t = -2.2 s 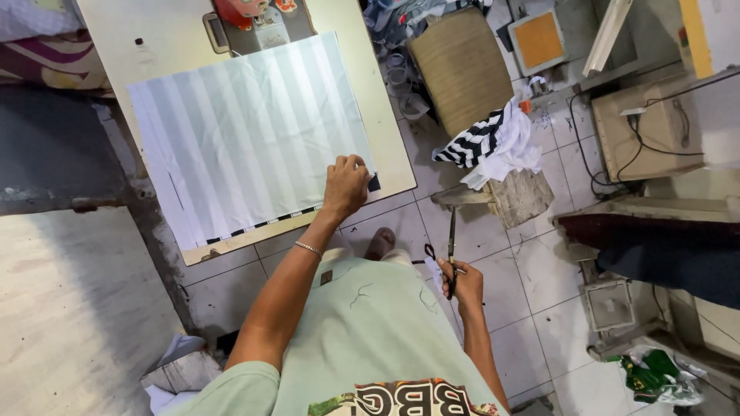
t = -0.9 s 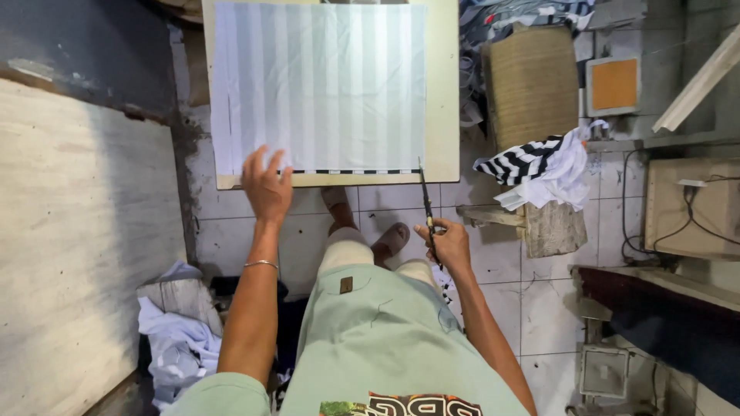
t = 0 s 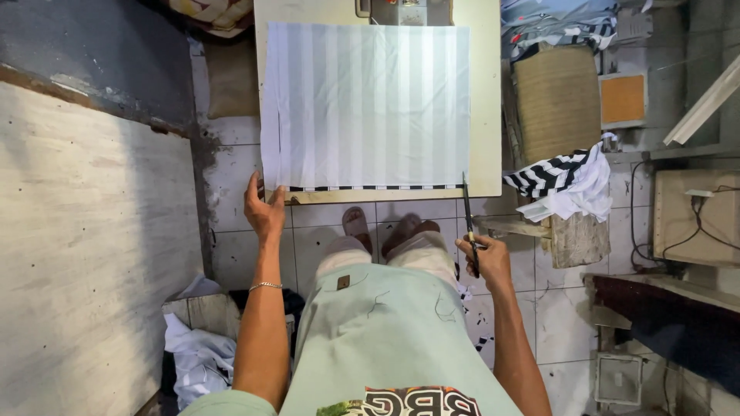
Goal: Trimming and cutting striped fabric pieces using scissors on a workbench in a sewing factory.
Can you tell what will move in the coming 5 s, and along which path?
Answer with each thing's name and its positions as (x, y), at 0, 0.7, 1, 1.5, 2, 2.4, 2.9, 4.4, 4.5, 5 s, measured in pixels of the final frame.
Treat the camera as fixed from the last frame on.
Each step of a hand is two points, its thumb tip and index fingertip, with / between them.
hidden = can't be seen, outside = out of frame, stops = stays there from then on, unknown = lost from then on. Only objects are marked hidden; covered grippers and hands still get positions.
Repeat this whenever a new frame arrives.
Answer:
black-handled tailor scissors: (471, 235) (466, 240) (464, 248) (449, 231) (447, 232) (447, 230) (448, 230) (447, 213) (447, 212) (447, 194)
left hand: (282, 190)/(256, 174) (279, 184)/(253, 172) (333, 169)/(309, 139) (410, 177)/(404, 145) stops
right hand: (457, 244)/(466, 242) (452, 246)/(463, 244) (449, 253)/(456, 255) (431, 245)/(450, 242) (435, 238)/(442, 238) (434, 236)/(442, 237) (434, 236)/(443, 237) (433, 219)/(441, 222) (435, 217)/(442, 221) (436, 198)/(442, 205)

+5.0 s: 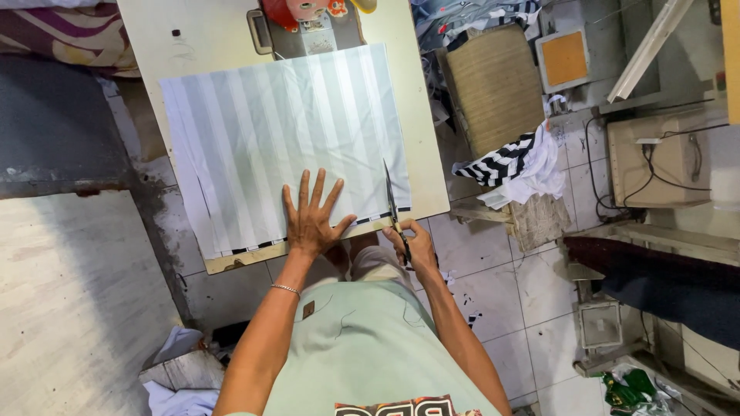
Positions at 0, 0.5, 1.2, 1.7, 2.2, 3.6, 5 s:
black-handled tailor scissors: (395, 222) (394, 208) (390, 190) (387, 176) (388, 174) (380, 141) (374, 112)
right hand: (383, 230)/(393, 232) (381, 216)/(392, 221) (375, 200)/(388, 205) (374, 187)/(387, 195) (372, 184)/(387, 191) (365, 154)/(380, 163) (359, 123)/(374, 135)

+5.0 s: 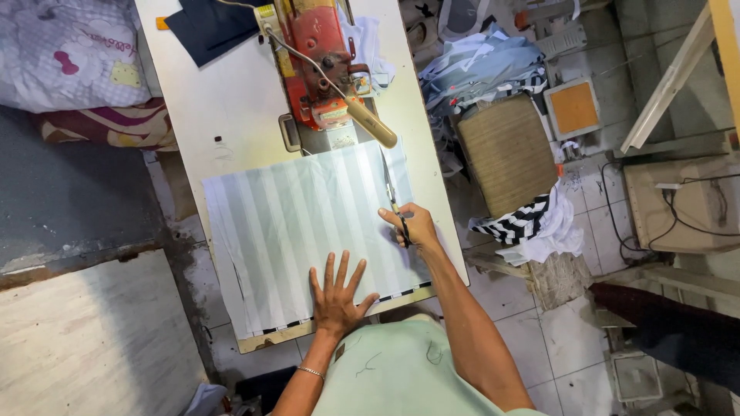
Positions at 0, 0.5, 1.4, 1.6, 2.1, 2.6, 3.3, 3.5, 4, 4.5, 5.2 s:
black-handled tailor scissors: (394, 205) (392, 197) (364, 249) (354, 250) stops
black and white fabric strip: hidden hidden (411, 210) (411, 210) (409, 211) (434, 259) (655, 328) (712, 347) (685, 372) (565, 287) (507, 272)
left hand: (379, 295)/(365, 261) (379, 295)/(365, 261) (372, 292)/(357, 266) (348, 292)/(339, 276) (331, 335)/(318, 318) (436, 326)/(424, 302) (508, 408)/(502, 374) (503, 410)/(502, 388) (460, 415)/(457, 402) (370, 401)/(366, 368) (278, 328)/(265, 307)
right hand: (380, 210)/(394, 217) (377, 200)/(393, 208) (365, 273)/(375, 257) (371, 278)/(372, 263) (426, 263)/(428, 263) (481, 271)/(473, 274) outside outside unknown

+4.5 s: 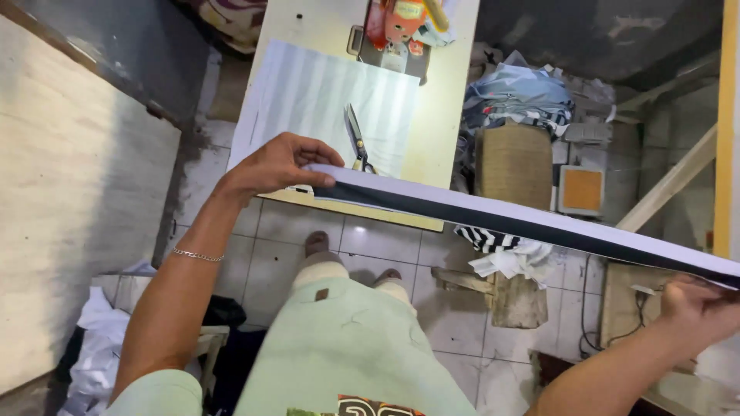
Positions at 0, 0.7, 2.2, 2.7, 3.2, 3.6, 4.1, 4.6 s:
black-handled tailor scissors: (361, 153) (361, 153) (361, 153) (361, 153) (358, 150) (361, 144) (362, 146) (395, 155)
black and white fabric strip: (526, 222) (485, 185) (417, 197) (450, 120) hidden hidden hidden hidden
left hand: (335, 183)/(341, 168) (291, 92)/(288, 78) (420, 209)/(409, 198) (341, 159)/(338, 148) (320, 201)/(314, 198) (347, 210)/(337, 206) (302, 177)/(296, 167) (346, 152)/(339, 115)
right hand: outside/(738, 282) (674, 260)/(668, 263) (427, 197)/(419, 187) (446, 110)/(450, 106) (356, 176)/(357, 169) (349, 182)/(360, 166) (354, 177)/(367, 165) (383, 181)/(406, 155)

